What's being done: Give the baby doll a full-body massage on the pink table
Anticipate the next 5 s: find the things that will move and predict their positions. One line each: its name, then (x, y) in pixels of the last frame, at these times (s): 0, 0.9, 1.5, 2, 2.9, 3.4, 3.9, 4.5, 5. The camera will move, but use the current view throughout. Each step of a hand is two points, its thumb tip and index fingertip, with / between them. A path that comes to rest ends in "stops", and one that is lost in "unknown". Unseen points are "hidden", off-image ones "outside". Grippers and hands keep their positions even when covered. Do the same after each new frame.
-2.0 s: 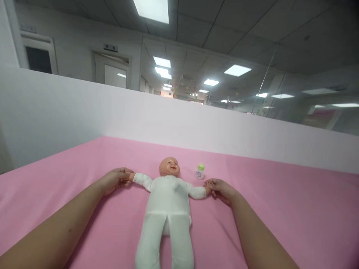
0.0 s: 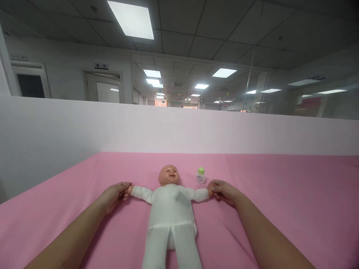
baby doll in white clothes: (171, 216) (172, 215) (172, 214) (172, 212) (172, 213) (172, 212) (172, 209) (172, 201) (171, 197)
right hand: (211, 189)/(212, 188) (212, 184)/(210, 186) (212, 186)/(211, 187) (211, 182)/(214, 188) (212, 186)/(212, 187) (212, 187)/(211, 186) (212, 185)/(212, 186) (211, 181)/(215, 188) (212, 180)/(214, 187)

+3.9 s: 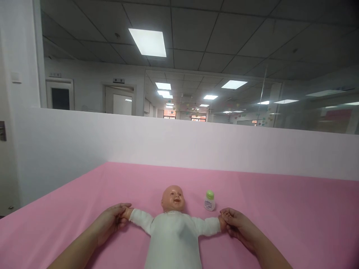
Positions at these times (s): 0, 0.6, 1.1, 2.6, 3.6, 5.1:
baby doll in white clothes: (174, 245) (175, 234) (174, 227) (173, 262) stops
right hand: (223, 217)/(223, 217) (222, 211)/(227, 220) (223, 210)/(226, 219) (224, 221)/(221, 218) (222, 220)/(221, 221) (224, 226)/(222, 223)

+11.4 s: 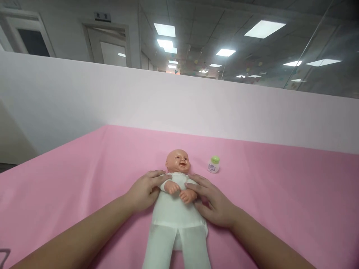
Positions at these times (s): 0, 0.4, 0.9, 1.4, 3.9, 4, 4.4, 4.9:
left hand: (156, 189)/(171, 177) (171, 207)/(179, 192) (171, 219)/(176, 189) (141, 162)/(144, 166) (143, 160)/(149, 166) (145, 162)/(151, 166) (173, 198)/(177, 179) (165, 182)/(166, 175)
right hand: (198, 204)/(187, 185) (190, 202)/(185, 196) (191, 220)/(188, 195) (221, 167)/(221, 169) (211, 171)/(212, 170) (208, 173)/(208, 171) (189, 198)/(182, 188) (193, 195)/(192, 179)

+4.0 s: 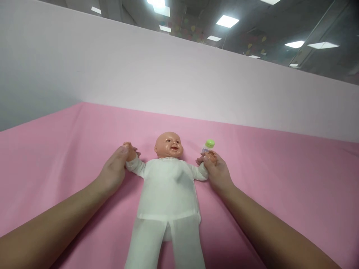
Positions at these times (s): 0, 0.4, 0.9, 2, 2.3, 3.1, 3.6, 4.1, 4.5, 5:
left hand: (128, 147)/(138, 151) (163, 186)/(168, 165) (154, 170)/(156, 161) (126, 145)/(138, 152) (130, 149)/(142, 152) (164, 190)/(168, 165) (130, 146)/(132, 146) (162, 190)/(163, 156) (163, 175)/(165, 160) (164, 175)/(164, 161)
right hand: (203, 158)/(202, 156) (182, 186)/(173, 175) (185, 182)/(185, 165) (215, 153)/(205, 150) (209, 158)/(201, 149) (179, 184)/(173, 167) (213, 150)/(208, 149) (187, 173)/(178, 161) (182, 182)/(173, 171) (180, 182)/(172, 183)

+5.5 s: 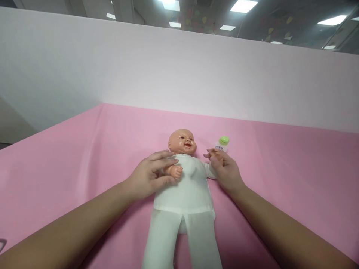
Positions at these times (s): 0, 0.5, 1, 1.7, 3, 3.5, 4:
baby doll in white clothes: (183, 197) (185, 198) (185, 198) (194, 205) (180, 198) stops
left hand: (176, 179)/(180, 161) (163, 164)/(171, 160) (145, 179)/(165, 176) (167, 175)/(172, 166) (153, 147)/(155, 145) (170, 173)/(176, 162) (152, 147)/(151, 147)
right hand: (211, 158)/(209, 153) (219, 153)/(218, 151) (225, 152)/(218, 150) (227, 150)/(222, 150) (218, 156)/(217, 149) (192, 180)/(187, 172) (215, 156)/(214, 150)

